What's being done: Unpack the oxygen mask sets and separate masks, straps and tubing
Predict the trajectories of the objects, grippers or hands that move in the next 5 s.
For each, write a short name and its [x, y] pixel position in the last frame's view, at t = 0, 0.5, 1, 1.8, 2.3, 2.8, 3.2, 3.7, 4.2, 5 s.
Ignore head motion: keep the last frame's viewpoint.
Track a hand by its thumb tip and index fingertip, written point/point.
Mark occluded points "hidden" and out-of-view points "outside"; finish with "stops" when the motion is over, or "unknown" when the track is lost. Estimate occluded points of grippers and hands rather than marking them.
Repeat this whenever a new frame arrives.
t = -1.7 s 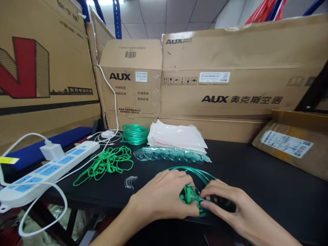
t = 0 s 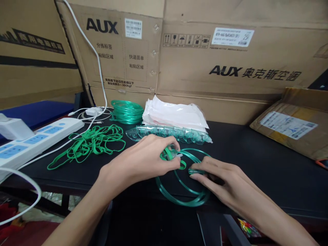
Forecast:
coil of green oxygen tubing: [184, 178] [195, 190] [236, 124] [197, 145] [186, 154] [173, 136] [130, 92] [129, 105] stops
clear oxygen mask with green strap: [171, 153] [160, 140] [163, 147] [162, 150] [162, 150] [162, 150] [162, 150] [162, 150] [164, 149] [182, 157]
left hand: [176, 159]/[176, 152] [175, 136]/[171, 134] [178, 138]/[172, 134] [173, 122]/[173, 115] [182, 130]/[174, 151] [166, 116]/[160, 127] [125, 83]/[124, 88] [135, 93]/[127, 89] [166, 152]/[162, 142] [171, 135]/[173, 137]
right hand: [194, 177]/[189, 172] [223, 217]/[205, 196] [254, 99]/[254, 102] [214, 122]/[210, 134] [192, 135]/[189, 151] [216, 134]/[207, 124] [225, 154]/[209, 146] [220, 155]/[207, 147] [190, 161]/[182, 164] [183, 158]/[181, 148]

